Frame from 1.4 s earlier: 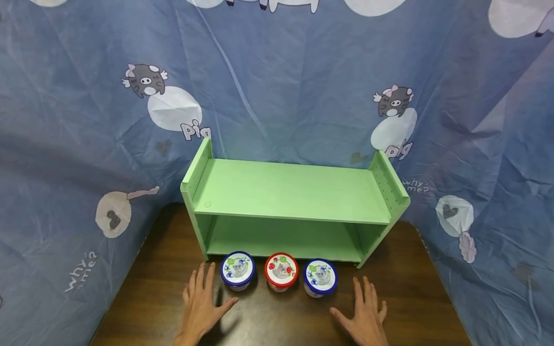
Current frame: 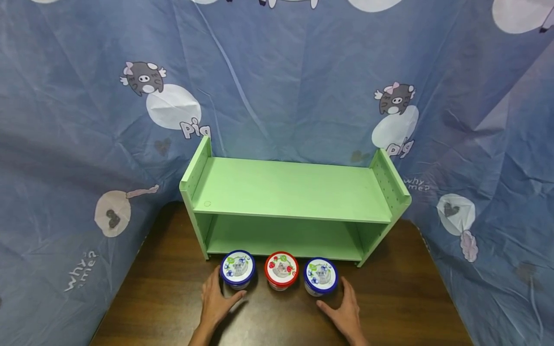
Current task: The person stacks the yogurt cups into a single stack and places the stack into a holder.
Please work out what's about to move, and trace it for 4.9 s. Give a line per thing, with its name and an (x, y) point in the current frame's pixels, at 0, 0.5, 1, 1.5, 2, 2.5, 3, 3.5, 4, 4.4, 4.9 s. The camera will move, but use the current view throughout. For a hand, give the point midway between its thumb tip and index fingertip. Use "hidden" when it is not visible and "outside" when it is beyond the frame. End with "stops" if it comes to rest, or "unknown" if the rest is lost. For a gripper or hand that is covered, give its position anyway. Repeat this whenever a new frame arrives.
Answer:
blue-lidded yogurt cup: (320, 277) (321, 276) (320, 277) (320, 277) (321, 276) (322, 277) (324, 274) (319, 267) (314, 261) (304, 256) (292, 256)
right hand: (325, 283) (322, 281) (321, 279) (318, 278) (318, 277) (319, 278) (320, 275) (317, 267) (310, 260) (300, 257) (291, 257)

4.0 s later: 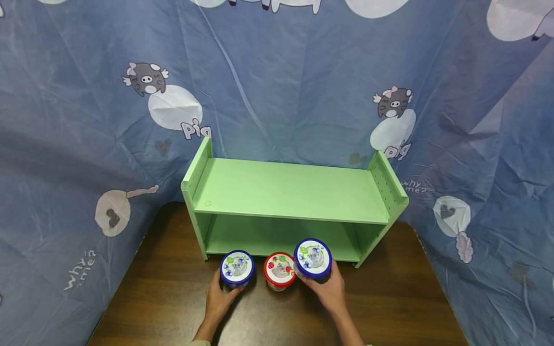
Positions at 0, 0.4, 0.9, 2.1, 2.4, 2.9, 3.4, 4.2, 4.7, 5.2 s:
blue-lidded yogurt cup: (237, 269) (237, 270) (237, 270) (238, 270) (237, 270) (236, 271) (235, 266) (247, 255) (258, 248) (272, 246)
blue-lidded yogurt cup: (313, 261) (303, 256) (291, 256) (285, 257) (285, 257) (285, 258) (285, 258) (285, 258) stops
left hand: (233, 272) (234, 272) (233, 272) (233, 272) (234, 272) (232, 273) (233, 268) (242, 257) (255, 249) (267, 247)
right hand: (309, 261) (299, 257) (290, 257) (285, 258) stops

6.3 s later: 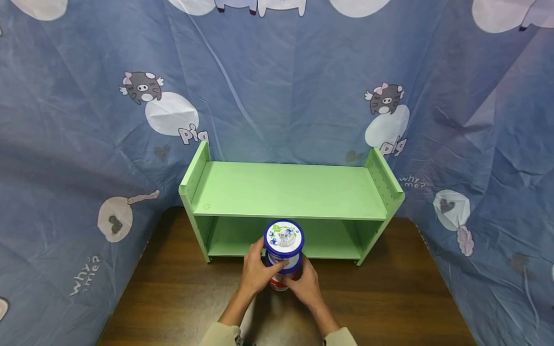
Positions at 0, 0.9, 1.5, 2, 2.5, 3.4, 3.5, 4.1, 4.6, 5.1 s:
left hand: (276, 244) (275, 245) (261, 243) (242, 234) (217, 220) (187, 201) (186, 199) (191, 188) (195, 191) (195, 194)
right hand: (285, 257) (285, 257) (288, 262) (287, 266) (287, 271) (286, 272) (286, 272) (284, 272) stops

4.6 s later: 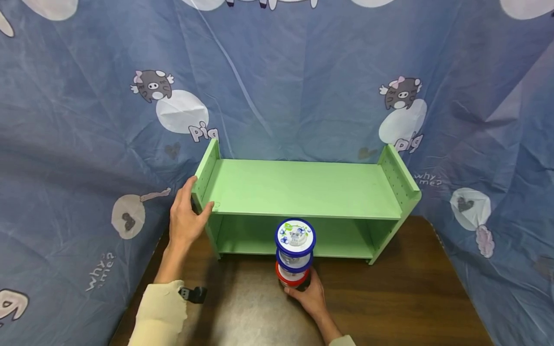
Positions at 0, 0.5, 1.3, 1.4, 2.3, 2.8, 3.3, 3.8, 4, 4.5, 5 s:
blue-lidded yogurt cup: (295, 243) (295, 244) (297, 244) (298, 245) (306, 246) (309, 247) (314, 244) (322, 234) (325, 229) (327, 212) (328, 194)
red-lidded yogurt cup: (292, 278) (292, 277) (293, 278) (293, 278) (300, 283) (304, 285) (308, 284) (312, 278) (313, 275) (313, 264) (312, 252)
blue-lidded yogurt cup: (294, 264) (295, 264) (295, 264) (296, 265) (303, 268) (306, 270) (311, 270) (318, 262) (320, 258) (319, 244) (320, 228)
right hand: (293, 271) (291, 270) (291, 269) (291, 269) (298, 273) (301, 274) (305, 273) (309, 267) (310, 265) (311, 254) (309, 244)

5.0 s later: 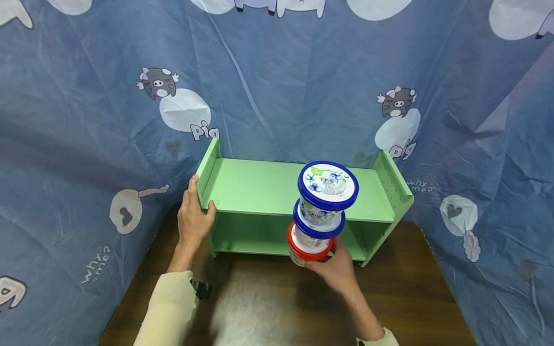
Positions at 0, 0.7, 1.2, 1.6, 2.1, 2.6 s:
blue-lidded yogurt cup: (325, 195) (323, 162) (319, 147) (320, 134) (315, 130) (312, 125)
red-lidded yogurt cup: (309, 250) (306, 225) (303, 214) (304, 202) (304, 195) (301, 188)
blue-lidded yogurt cup: (318, 228) (314, 199) (311, 185) (312, 172) (309, 167) (306, 160)
right hand: (306, 243) (303, 220) (299, 211) (301, 200) (300, 192) (297, 186)

